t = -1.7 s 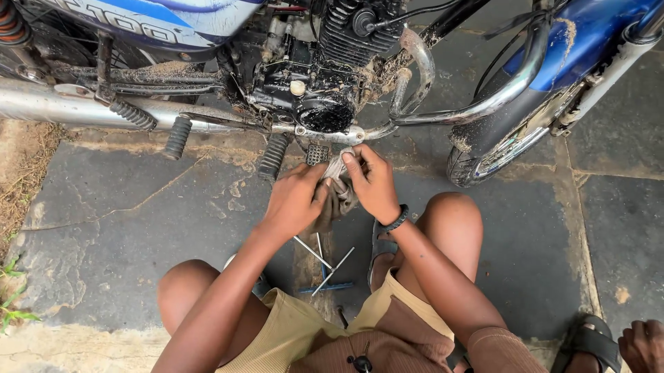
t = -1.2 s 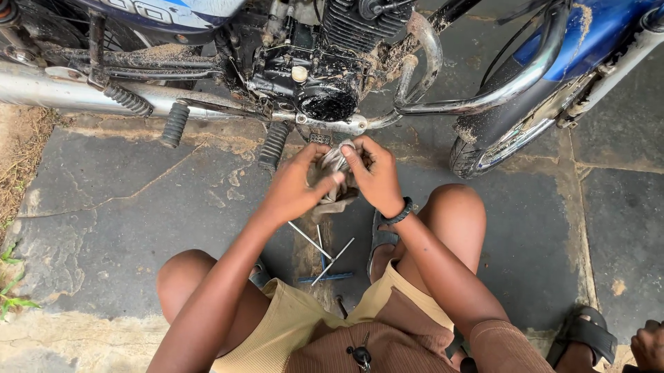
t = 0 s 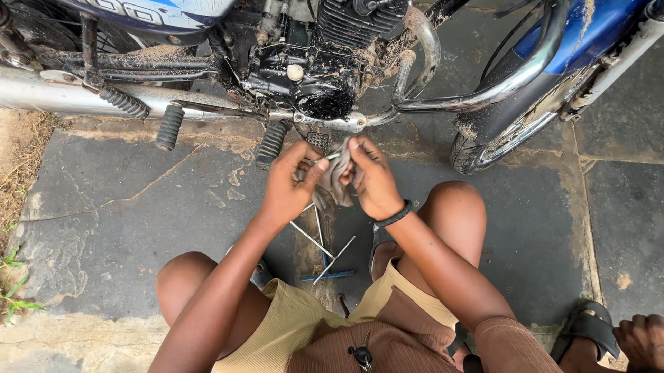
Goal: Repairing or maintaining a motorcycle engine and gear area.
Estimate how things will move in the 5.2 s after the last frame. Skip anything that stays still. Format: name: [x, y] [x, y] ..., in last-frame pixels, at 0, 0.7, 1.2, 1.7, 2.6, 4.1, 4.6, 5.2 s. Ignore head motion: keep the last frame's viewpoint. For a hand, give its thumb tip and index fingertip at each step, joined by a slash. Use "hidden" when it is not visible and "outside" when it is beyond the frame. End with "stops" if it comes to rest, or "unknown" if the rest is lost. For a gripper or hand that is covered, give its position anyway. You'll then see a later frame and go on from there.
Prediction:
dirty grey-brown rag: [336, 178] [335, 182] [329, 190] [339, 198] [339, 204] [344, 204] [359, 188] [357, 178]
small silver bolt: [330, 157] [328, 160] [327, 166] [327, 171] hidden hidden [330, 180] [332, 188]
left hand: [327, 165]/[318, 163] [318, 156]/[315, 178] [320, 164]/[314, 176] [329, 173]/[319, 169] [320, 155]/[316, 188] [332, 177]/[325, 178] [328, 181]/[328, 176] [332, 186]/[335, 185]
right hand: [354, 143]/[351, 154] [344, 164]/[344, 158] [334, 168]/[329, 160] [337, 160]/[333, 167] [334, 169]/[334, 165] [343, 165]/[341, 166] [367, 143]/[362, 144] [370, 133]/[363, 140]

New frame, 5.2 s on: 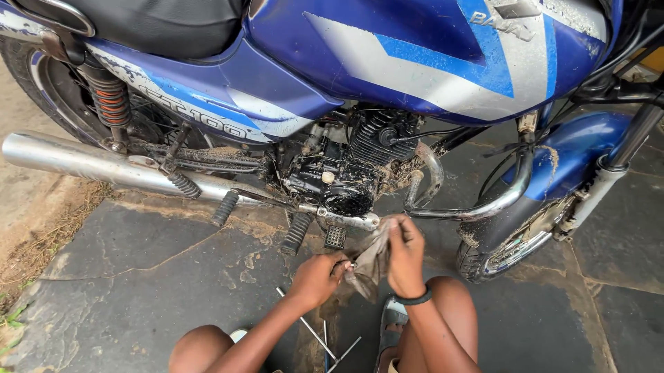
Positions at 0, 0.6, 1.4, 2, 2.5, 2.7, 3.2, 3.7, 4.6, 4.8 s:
dirty grey-brown rag: [370, 260] [369, 273] [341, 275] [332, 254] [341, 264] [333, 261] [330, 251] [333, 274] [333, 267] [331, 268]
small silver bolt: [347, 266] [343, 248] hidden hidden hidden hidden hidden hidden hidden hidden
left hand: [347, 265]/[349, 264] [335, 250]/[342, 250] [343, 262]/[347, 267] [329, 235]/[337, 237] [326, 243]/[325, 246] [326, 240]/[327, 248] [324, 236]/[329, 249] [328, 240]/[333, 254] [330, 238]/[323, 242] [328, 236]/[324, 243]
right hand: [386, 224]/[379, 228] [379, 229]/[376, 231] [341, 232]/[339, 231] [357, 227]/[354, 220] [339, 230]/[345, 239] [337, 231]/[342, 239] [335, 237]/[338, 230] [333, 242]/[342, 239] [338, 234]/[343, 248] [336, 236]/[343, 249]

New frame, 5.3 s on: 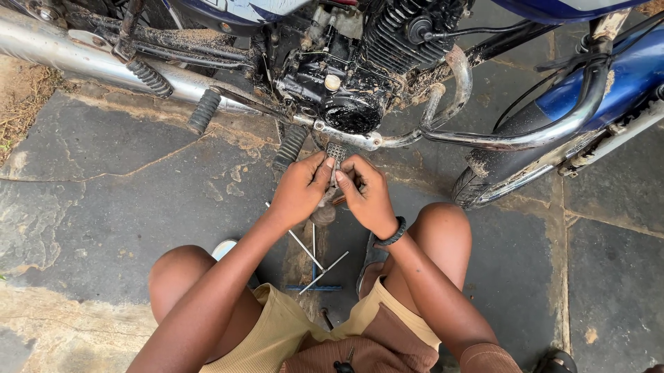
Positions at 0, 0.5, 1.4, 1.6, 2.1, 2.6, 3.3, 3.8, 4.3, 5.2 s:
dirty grey-brown rag: [328, 197] [333, 202] [347, 222] [364, 215] [358, 160] [332, 162] [315, 166] [311, 151] [314, 175] [309, 174]
left hand: [333, 161]/[327, 174] [331, 163]/[330, 182] [350, 186]/[324, 212] [350, 174]/[330, 199] [339, 177]/[338, 191] [286, 121]/[292, 147] [308, 136]/[307, 157] [295, 131]/[302, 154] [304, 130]/[298, 147] [303, 132]/[293, 149]
right hand: [337, 172]/[343, 176] [334, 177]/[342, 180] [359, 212]/[369, 209] [396, 183]/[394, 189] [372, 132]/[373, 139] [357, 124]/[356, 131] [321, 132]/[324, 126] [315, 138]/[310, 126] [313, 140]/[317, 138] [312, 136]/[321, 141]

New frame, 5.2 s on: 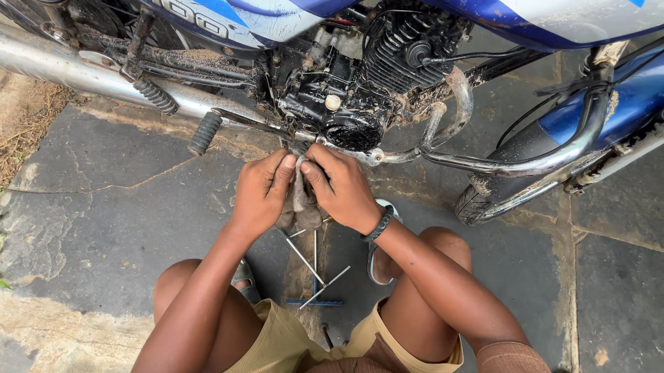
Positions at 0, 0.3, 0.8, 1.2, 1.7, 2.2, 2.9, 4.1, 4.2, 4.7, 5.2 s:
dirty grey-brown rag: [301, 199] [294, 208] [305, 189] [294, 195] [299, 174] [308, 186] [296, 206] [313, 210] [313, 209] [308, 208] [314, 208]
small silver bolt: hidden hidden [292, 157] [283, 152] [266, 146] hidden hidden [296, 173] stops
left hand: [294, 158]/[285, 173] [285, 160]/[287, 183] [303, 162]/[293, 155] [293, 155]/[290, 150] [273, 147]/[270, 144] [296, 164]/[290, 144] [286, 178]/[272, 132] [296, 176]/[295, 170] [299, 178]/[296, 172] [290, 169]/[290, 169] [296, 180]/[297, 168]
right hand: [303, 163]/[313, 166] [295, 173]/[305, 163] [313, 149]/[304, 161] [304, 151]/[295, 160] [330, 130]/[316, 143] [318, 145]/[305, 142] [291, 180]/[281, 171] [305, 172]/[306, 170] [309, 168]/[310, 166] [299, 171]/[301, 166] [307, 171]/[307, 167]

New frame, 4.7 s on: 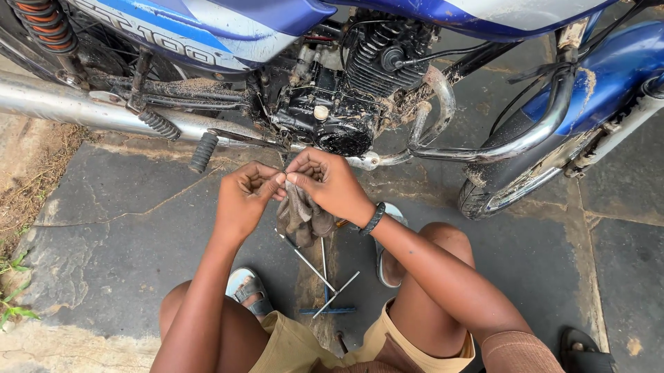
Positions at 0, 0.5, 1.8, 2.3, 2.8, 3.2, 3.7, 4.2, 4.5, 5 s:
dirty grey-brown rag: [302, 213] [307, 213] [311, 234] [332, 252] [335, 247] [330, 222] [313, 217] [319, 201] [318, 208] [321, 203]
small silver bolt: [289, 180] [289, 180] [295, 193] hidden hidden hidden [312, 187] stops
left hand: [282, 178]/[282, 178] [287, 188]/[287, 176] [295, 201]/[295, 189] [308, 236]/[312, 220] [322, 223]/[323, 210] [317, 212]/[319, 199] [309, 190]/[311, 183] [308, 186]/[310, 181] [315, 189]/[314, 183] [310, 185]/[313, 196]
right hand: [289, 179]/[291, 174] [297, 178]/[297, 175] [303, 195]/[305, 184] [319, 223]/[322, 212] [330, 215]/[333, 208] [327, 208]/[330, 202] [319, 187]/[321, 184] [321, 194]/[319, 179] [324, 191]/[324, 182] [324, 187]/[324, 178]

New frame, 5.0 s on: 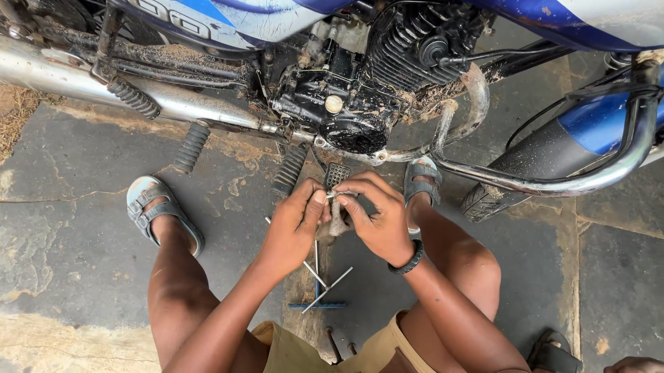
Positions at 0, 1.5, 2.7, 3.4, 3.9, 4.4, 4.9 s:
dirty grey-brown rag: [336, 217] [333, 217] [337, 220] [332, 213] [398, 189] [369, 218] [387, 184]
small silver bolt: [329, 195] [325, 193] [332, 191] [292, 175] [279, 144] [284, 86] [293, 80]
left hand: [324, 193]/[325, 205] [315, 185]/[319, 212] [331, 196]/[319, 204] [275, 164]/[279, 188] [270, 150]/[277, 145] [281, 86]/[276, 87] [287, 91]/[288, 88]
right hand: [340, 198]/[341, 187] [334, 198]/[336, 186] [340, 193]/[342, 182] [347, 188]/[344, 181] [446, 150]/[442, 146] [363, 214]/[359, 200] [350, 225]/[345, 207]

